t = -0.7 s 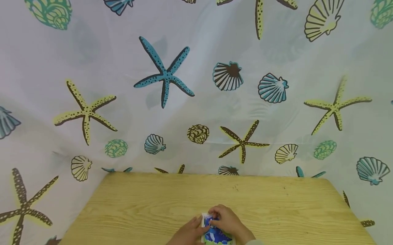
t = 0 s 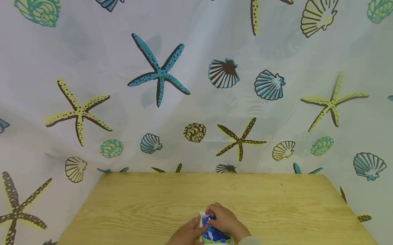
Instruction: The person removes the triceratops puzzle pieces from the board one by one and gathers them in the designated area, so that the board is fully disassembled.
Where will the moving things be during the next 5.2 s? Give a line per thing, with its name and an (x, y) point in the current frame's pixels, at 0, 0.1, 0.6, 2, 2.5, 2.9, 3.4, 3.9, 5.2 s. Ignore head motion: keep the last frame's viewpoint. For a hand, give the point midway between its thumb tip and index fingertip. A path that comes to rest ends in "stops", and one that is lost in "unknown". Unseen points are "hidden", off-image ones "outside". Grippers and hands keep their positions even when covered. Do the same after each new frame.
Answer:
purple and blue corner puzzle piece: (206, 218) (206, 219) (206, 217) (248, 217) stops
right hand: (196, 209) (196, 209) (196, 208) (233, 203) (232, 200) (216, 199) (202, 206) (202, 209) (202, 204)

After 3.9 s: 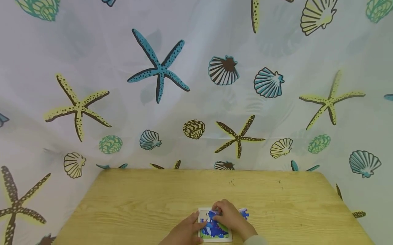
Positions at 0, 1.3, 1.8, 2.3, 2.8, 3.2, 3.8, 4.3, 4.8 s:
blue dinosaur frill puzzle piece: (212, 214) (211, 214) (236, 205) (260, 211) (257, 212) stops
right hand: (200, 205) (201, 200) (223, 192) (243, 197) (241, 199) (242, 198) (235, 193) (208, 202) (207, 204)

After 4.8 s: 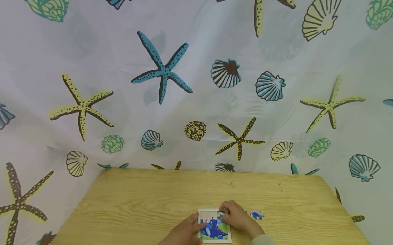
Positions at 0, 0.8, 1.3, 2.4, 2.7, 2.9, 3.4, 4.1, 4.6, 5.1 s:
green mountain corner puzzle piece: (221, 214) (221, 211) (248, 207) (273, 216) stops
right hand: (207, 206) (208, 201) (231, 196) (255, 204) (253, 202) (237, 201) (197, 211) (197, 215) (197, 214) (197, 210)

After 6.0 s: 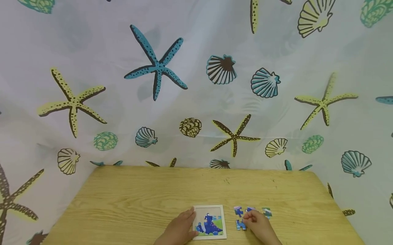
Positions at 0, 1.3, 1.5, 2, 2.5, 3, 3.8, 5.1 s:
dark blue dinosaur body puzzle piece: (209, 220) (209, 220) (209, 220) (208, 220) (208, 220) (208, 219) (209, 218) (256, 226)
right hand: (228, 210) (208, 204) (199, 207) (196, 208) (196, 209) (197, 209) (198, 206) (241, 211)

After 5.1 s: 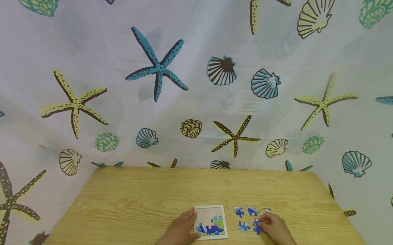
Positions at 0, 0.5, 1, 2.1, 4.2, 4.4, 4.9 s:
green and light blue edge puzzle piece: (218, 221) (218, 221) (218, 219) (218, 220) (271, 228) stops
right hand: (242, 212) (233, 208) (203, 208) (204, 212) (252, 211) (244, 207) (204, 209)

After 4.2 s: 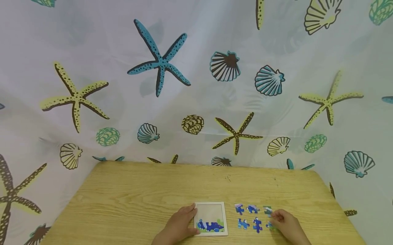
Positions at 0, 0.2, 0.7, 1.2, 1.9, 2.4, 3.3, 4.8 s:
blue and green corner puzzle piece: (201, 227) (201, 227) (201, 227) (201, 225) (201, 225) (214, 221) (245, 241) hidden
right hand: (252, 208) (245, 205) (204, 206) (190, 214) (190, 212) (202, 205) (231, 226) (196, 217)

